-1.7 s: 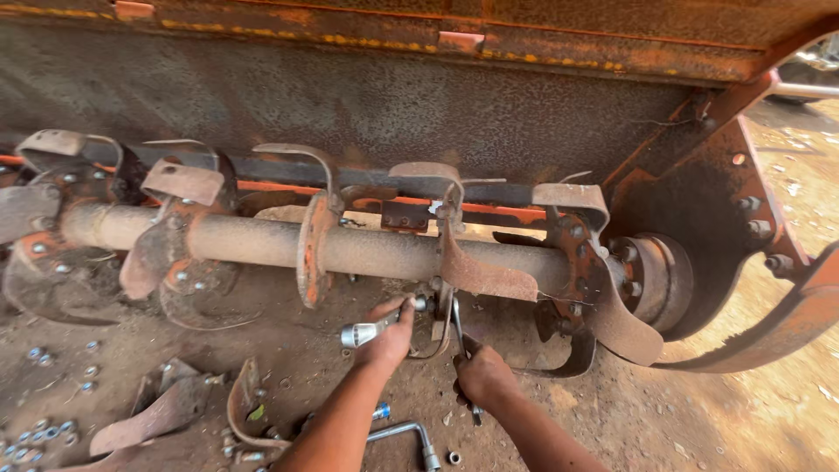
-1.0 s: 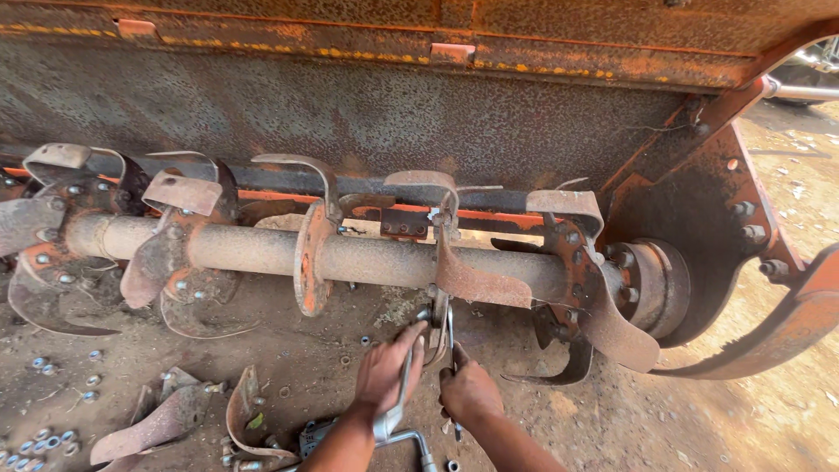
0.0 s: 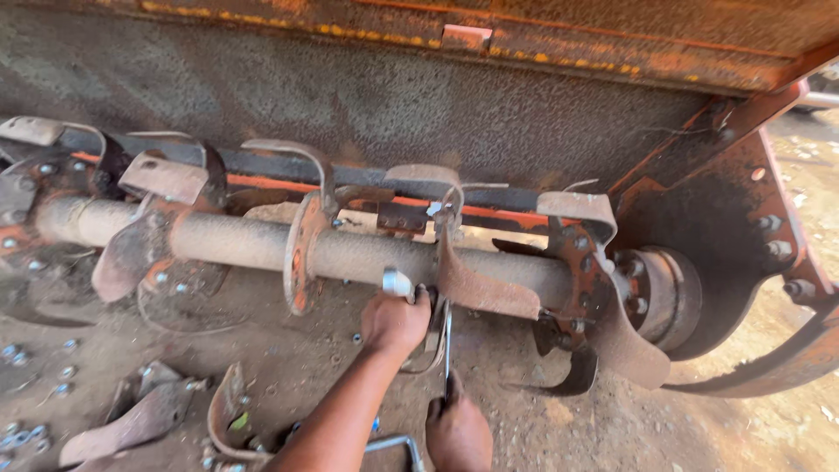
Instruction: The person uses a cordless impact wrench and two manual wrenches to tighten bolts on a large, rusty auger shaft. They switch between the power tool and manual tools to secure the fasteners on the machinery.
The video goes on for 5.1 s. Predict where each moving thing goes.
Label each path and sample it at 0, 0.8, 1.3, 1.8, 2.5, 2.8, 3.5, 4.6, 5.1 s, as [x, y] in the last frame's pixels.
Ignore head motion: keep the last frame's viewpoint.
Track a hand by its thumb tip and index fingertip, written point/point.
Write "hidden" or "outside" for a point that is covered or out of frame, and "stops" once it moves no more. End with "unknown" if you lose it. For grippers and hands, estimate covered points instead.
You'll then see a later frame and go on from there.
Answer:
long offset ring wrench: [408, 291] [389, 374] [406, 409] [390, 393] [398, 370] [400, 368] [395, 379] [388, 373] [390, 385]
straight steel wrench: [447, 364] [442, 376] [445, 383] [445, 382] [442, 382] [443, 383] [444, 404] [443, 384] [449, 399]
left hand: [420, 289]/[407, 299] [409, 349]/[409, 332] [367, 390]/[414, 337] [413, 364]/[407, 368] [408, 365]/[401, 348] [407, 363]/[405, 366] [422, 382]/[394, 417] [405, 347]/[405, 363] [411, 357]/[410, 367]
right hand: [438, 403]/[450, 371] [434, 404]/[447, 383] [434, 406]/[446, 380] [436, 400]/[441, 391] [437, 404]/[448, 372] [434, 405]/[446, 377] [436, 402]/[440, 412] [436, 397]/[439, 402] [443, 409]/[450, 413]

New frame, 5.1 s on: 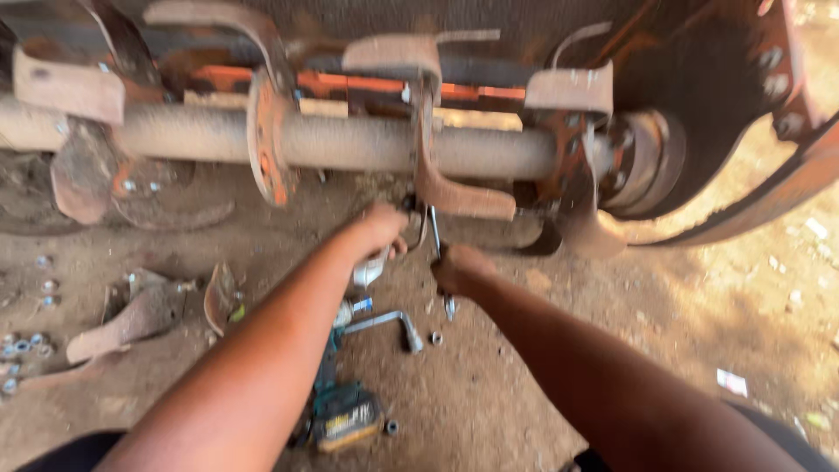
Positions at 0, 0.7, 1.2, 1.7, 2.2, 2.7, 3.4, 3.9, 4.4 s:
long offset ring wrench: [381, 249] [348, 247] [385, 237] [387, 261] [397, 269] [386, 248] [391, 216] [309, 227] [223, 238]
straight steel wrench: [440, 258] [448, 251] [438, 240] [446, 254] [445, 243] [441, 252] [444, 238] [277, 273] [290, 250]
left hand: [401, 222]/[401, 231] [382, 203]/[379, 207] [393, 222]/[382, 194] [403, 228]/[398, 208] [409, 271]/[391, 285] [400, 237]/[400, 248] [391, 224]/[390, 237] unknown
right hand: [435, 268]/[442, 271] [442, 257]/[448, 241] [436, 252]/[442, 232] [438, 254]/[441, 231] [441, 254]/[451, 237] [437, 255]/[445, 240] [439, 251]/[445, 236] [444, 241]/[452, 241] [380, 234]/[394, 250]

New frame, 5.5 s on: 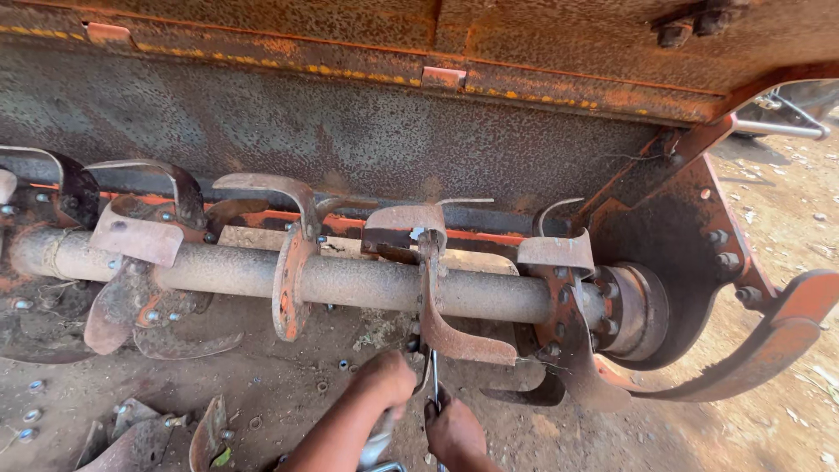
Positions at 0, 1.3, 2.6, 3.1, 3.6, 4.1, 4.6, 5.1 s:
long offset ring wrench: [389, 406] [393, 385] [399, 376] [391, 376] [386, 369] [355, 394] [385, 385] [392, 387]
left hand: [400, 375]/[392, 389] [391, 401]/[390, 365] [405, 391]/[397, 407] [403, 349]/[405, 356] [406, 348]/[404, 355] [370, 348]/[369, 349] [388, 388]/[384, 356] [403, 382]/[390, 382]

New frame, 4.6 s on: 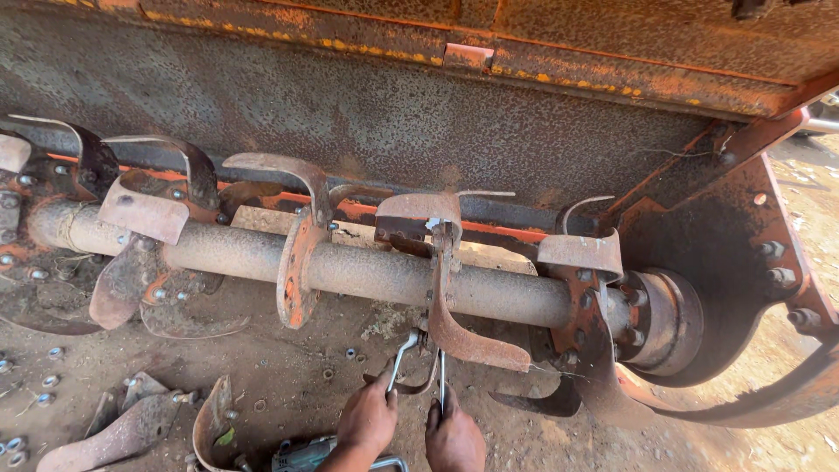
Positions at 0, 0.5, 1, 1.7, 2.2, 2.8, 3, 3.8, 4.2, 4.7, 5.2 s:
long offset ring wrench: [389, 387] [396, 389] [394, 396] [389, 360] [389, 375] [380, 362] [381, 359] [392, 386] [398, 402] [395, 392] [393, 407]
left hand: [392, 390]/[390, 356] [408, 385]/[395, 383] [434, 396]/[403, 436] [412, 346]/[409, 351] [413, 351]/[412, 353] [414, 338]/[415, 347] [408, 335]/[410, 340] [403, 371]/[399, 349] [411, 374]/[399, 361] [416, 384]/[396, 405] [416, 355]/[418, 364]
right hand: [435, 404]/[445, 382] [435, 403]/[445, 385] [432, 403]/[441, 411] [431, 402]/[434, 402] [437, 398]/[453, 366] [445, 397]/[455, 362] [444, 395]/[455, 363] [438, 396]/[450, 362] [436, 399]/[450, 366] [441, 389]/[453, 359] [436, 402]/[451, 367]

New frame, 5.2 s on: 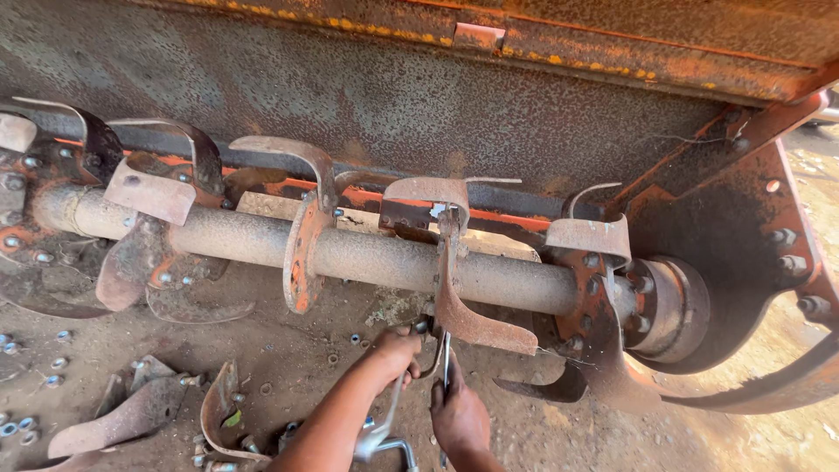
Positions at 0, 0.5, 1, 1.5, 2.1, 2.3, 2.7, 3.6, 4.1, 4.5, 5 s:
long offset ring wrench: [395, 391] [370, 392] [394, 380] [392, 386] [396, 386] [393, 389] [364, 360] [391, 358] [393, 370] [388, 387] [399, 366]
straight steel wrench: [446, 380] [443, 374] [442, 375] [437, 397] [445, 384] [445, 378] [448, 369] [438, 388] [441, 386] [439, 382] [446, 374]
left hand: [417, 340]/[419, 348] [394, 344]/[391, 353] [411, 353]/[404, 331] [413, 361]/[403, 373] [421, 333]/[421, 343] [413, 332]/[409, 357] [382, 341]/[380, 348] [396, 358]/[393, 336] [396, 359]/[362, 343] [411, 416]/[376, 427] [424, 353]/[420, 376]
right hand: [437, 386]/[452, 352] [435, 387]/[450, 354] [436, 387]/[448, 354] [421, 390]/[443, 397] [436, 385]/[441, 389] [438, 377]/[448, 360] [443, 375]/[449, 343] [433, 375]/[438, 350] [433, 376]/[446, 348] stops

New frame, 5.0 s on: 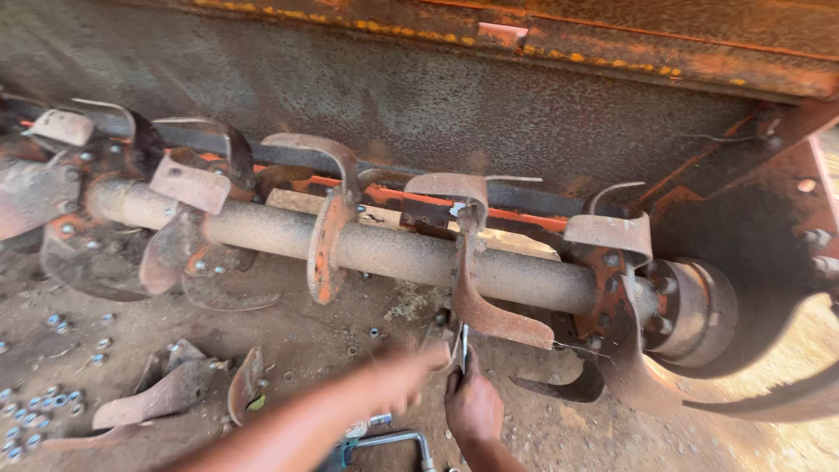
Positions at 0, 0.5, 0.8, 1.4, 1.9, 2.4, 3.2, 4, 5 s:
long offset ring wrench: [417, 357] [423, 338] [403, 333] [374, 328] [404, 355] [402, 357] [416, 354] [404, 370] [405, 341]
left hand: [442, 344]/[437, 368] [442, 323]/[441, 328] [428, 322]/[425, 326] [399, 307]/[398, 311] [406, 362]/[396, 338] [408, 360]/[402, 330] [432, 357]/[411, 353] [432, 326]/[431, 319] [406, 342]/[411, 314]
right hand: [453, 370]/[468, 343] [453, 376]/[465, 346] [452, 377]/[465, 345] [449, 372]/[460, 343] [451, 371]/[464, 346] [451, 373]/[465, 346] [448, 370]/[456, 364] [447, 374]/[456, 373] [446, 374]/[452, 380]

